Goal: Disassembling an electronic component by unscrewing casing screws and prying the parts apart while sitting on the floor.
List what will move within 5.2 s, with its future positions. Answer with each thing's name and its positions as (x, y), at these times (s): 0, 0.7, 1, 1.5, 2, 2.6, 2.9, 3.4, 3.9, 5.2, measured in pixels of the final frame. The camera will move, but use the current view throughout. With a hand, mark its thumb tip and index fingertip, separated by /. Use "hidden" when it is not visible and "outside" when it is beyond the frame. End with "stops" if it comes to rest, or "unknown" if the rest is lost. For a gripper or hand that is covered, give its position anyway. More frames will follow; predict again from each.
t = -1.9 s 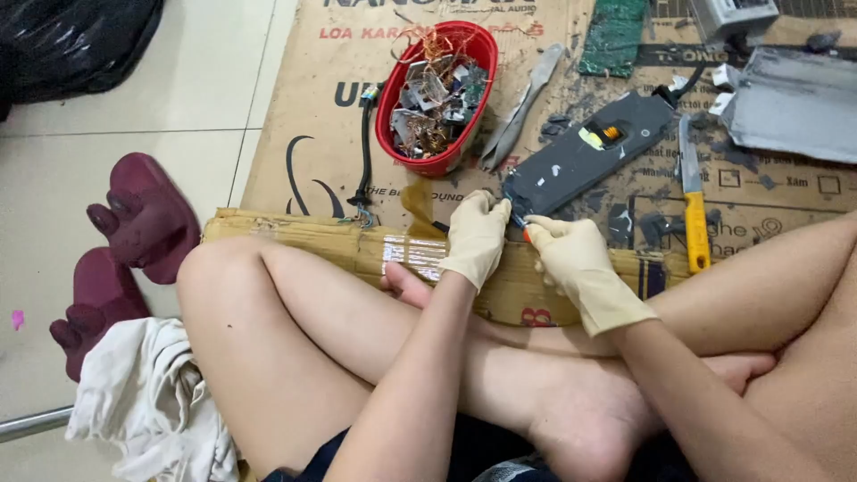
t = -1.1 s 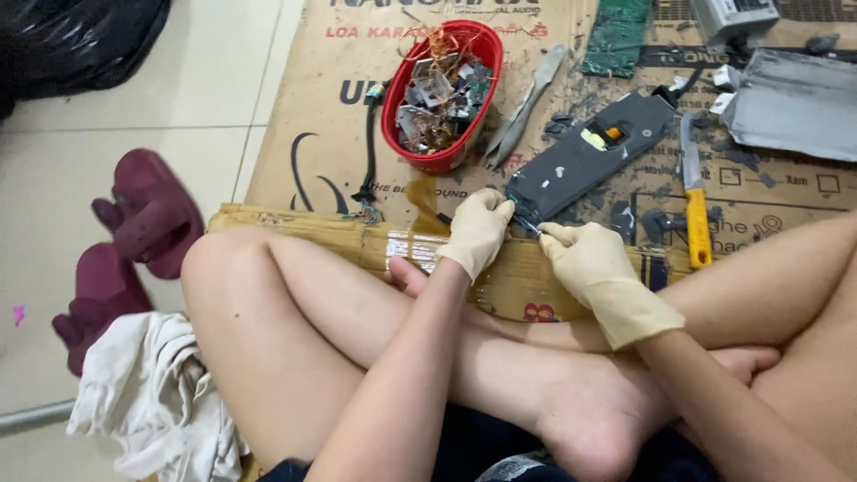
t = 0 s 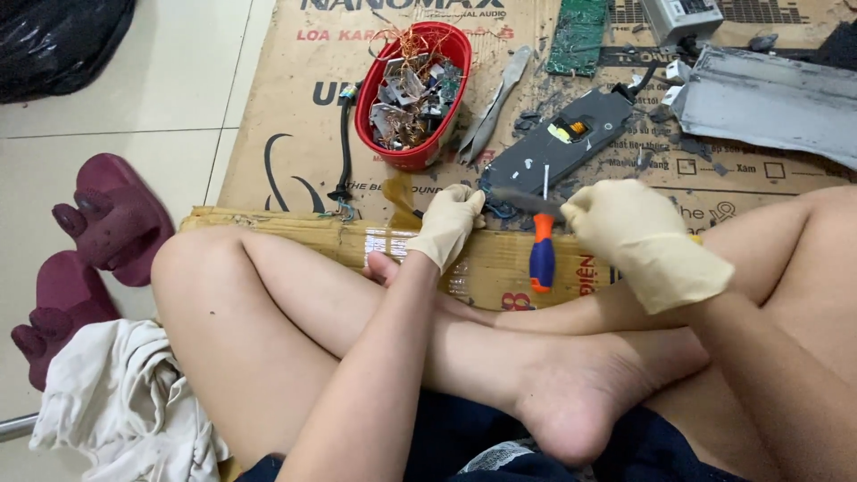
yellow-handled knife: (584, 214) (582, 211) (564, 210) (580, 216) (559, 218) (568, 232) (602, 194) (569, 228) (554, 227) (606, 184)
right hand: (571, 209)/(568, 210) (560, 222)/(574, 223) (546, 198)/(572, 225) (552, 209)/(570, 227) (538, 228)/(553, 230) (531, 219)/(563, 241) (585, 188)/(613, 236) (540, 222)/(559, 232) (536, 220)/(551, 246) (496, 205)/(500, 204)

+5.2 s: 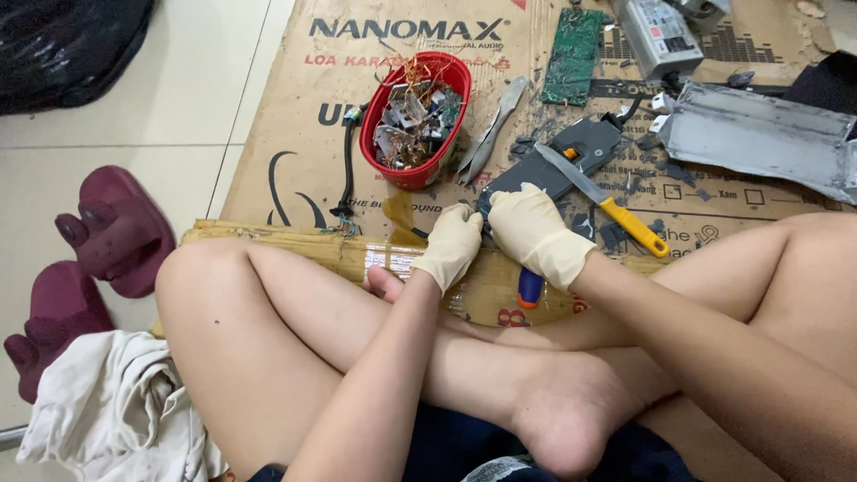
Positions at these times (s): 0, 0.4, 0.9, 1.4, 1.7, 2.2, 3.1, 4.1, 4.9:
yellow-handled knife: (604, 201) (604, 201) (604, 201) (593, 185) (610, 197) (584, 162) stops
dark grey electronic module: (553, 167) (557, 165) (560, 171) (558, 177) (560, 175) (578, 179) stops
left hand: (479, 212)/(482, 221) (478, 213)/(481, 225) (478, 213)/(480, 219) (483, 215)/(484, 226) (483, 214)/(485, 224) (480, 175)/(478, 171) (601, 201)/(580, 198) (580, 173)/(586, 180) (594, 221)/(614, 225)
right hand: (499, 218)/(503, 218) (498, 228)/(506, 214) (493, 225)/(497, 219) (581, 178)/(578, 179) (633, 184)/(631, 178) (804, 171)/(633, 130) (600, 101)/(554, 97) (760, 132)/(632, 68) (856, 105)/(714, 21)

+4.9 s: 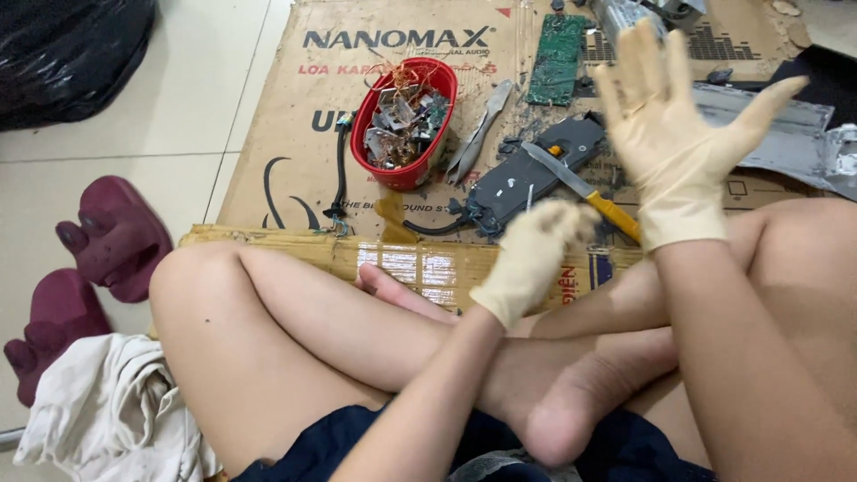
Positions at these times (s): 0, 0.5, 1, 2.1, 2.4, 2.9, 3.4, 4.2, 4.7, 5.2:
left hand: (573, 216)/(593, 221) (596, 178)/(580, 194) (608, 172)/(583, 199) (627, 171)/(610, 161) (632, 176)/(607, 181) (659, 252)/(655, 260) (453, 91)/(544, 82) (490, 95)/(509, 110) (444, 84)/(457, 72) (385, 103)/(467, 46)
right hand: (800, 94)/(676, 23) (756, 130)/(637, 69) (762, 121)/(642, 69) (674, 129)/(583, 129) (637, 114)/(619, 128) (575, 140)/(587, 129) (532, 174)/(537, 148) (511, 177)/(511, 180) (470, 186)/(466, 196) (525, 181)/(512, 185)

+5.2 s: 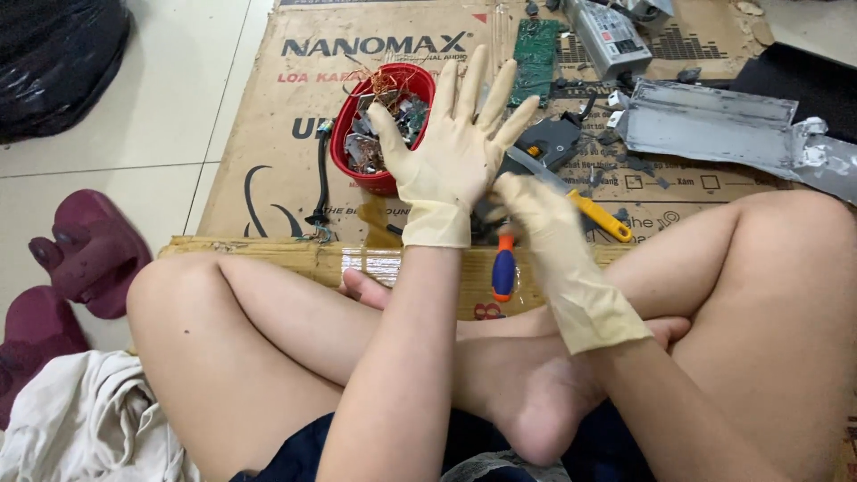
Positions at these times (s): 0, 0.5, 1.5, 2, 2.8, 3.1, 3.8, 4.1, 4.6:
orange and blue screwdriver: (505, 246) (505, 246) (505, 246) (505, 246) (477, 256) (464, 235) (419, 216) (369, 185) (397, 200)
dark grey electronic module: (525, 162) (525, 162) (525, 162) (525, 162) (503, 176) (493, 176) (479, 173) (466, 159) (438, 160)
left hand: (367, 110)/(448, 54) outside (462, 106)/(461, 81) (408, 194)/(413, 198) (454, 216)/(451, 220) (449, 222)/(449, 221) (455, 235)/(459, 229) (452, 236)/(457, 230) (447, 227)/(441, 223)
right hand: (508, 186)/(495, 189) (478, 226)/(466, 209) (440, 264)/(426, 263) (548, 184)/(552, 186) (503, 264)/(496, 246) (505, 259)/(496, 247) (508, 240)/(510, 232) (504, 214)/(508, 207) (446, 213)/(455, 207)

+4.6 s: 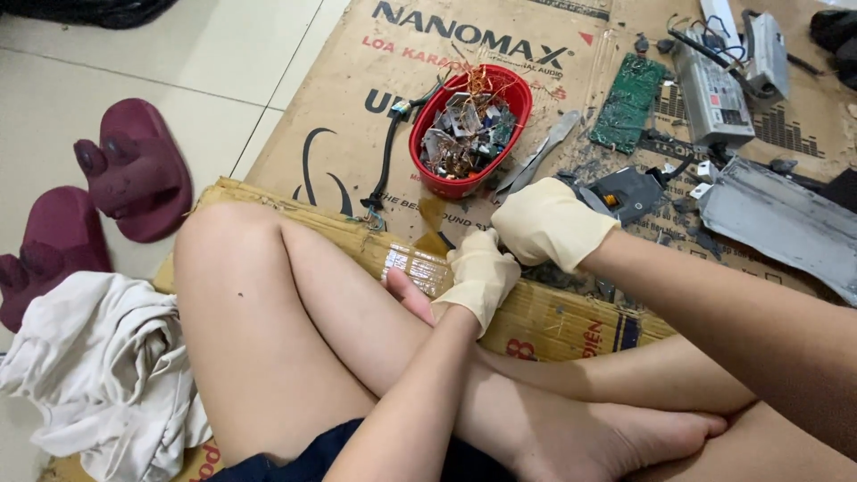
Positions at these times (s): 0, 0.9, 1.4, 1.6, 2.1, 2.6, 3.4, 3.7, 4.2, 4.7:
orange and blue screwdriver: (602, 277) (624, 309) (591, 306) (584, 304) (604, 302) (601, 307) (597, 317) (656, 338) (674, 378) (674, 378)
dark grey electronic module: (592, 210) (606, 228) (605, 232) (604, 234) (606, 232) (601, 232) (604, 231) stops
left hand: (513, 254)/(504, 246) (525, 262)/(520, 259) (533, 268)/(522, 266) (529, 272)/(524, 269) (528, 270)/(518, 268) (527, 271)/(521, 268) (528, 270)/(515, 272) (529, 272)/(517, 269) (524, 276)/(516, 261) (517, 279)/(513, 264)
right hand: (522, 242)/(530, 237) (581, 303)/(579, 275) (562, 305)/(561, 283) (549, 300)/(551, 284) (569, 293)/(567, 280) (547, 310)/(552, 306) (555, 287)/(547, 283) (586, 313)/(581, 287) (534, 261)/(558, 265) (535, 249)/(542, 256)

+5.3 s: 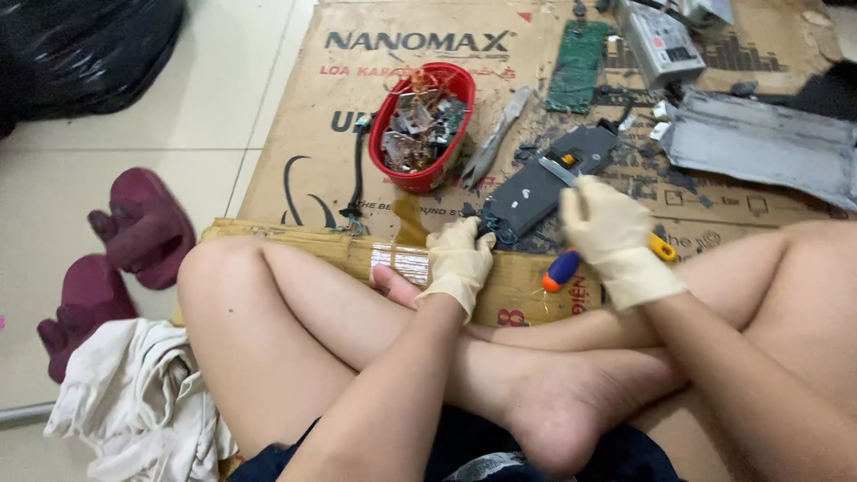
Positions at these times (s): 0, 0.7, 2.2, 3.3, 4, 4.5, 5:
yellow-handled knife: (603, 205) (610, 211) (611, 184) (558, 234) (549, 234) (543, 233) (554, 218)
right hand: (567, 197)/(578, 200) (611, 221)/(635, 216) (607, 190)/(608, 176) (536, 237)/(553, 235) (530, 215)/(536, 229) (530, 225)/(529, 235) (536, 209)/(541, 223)

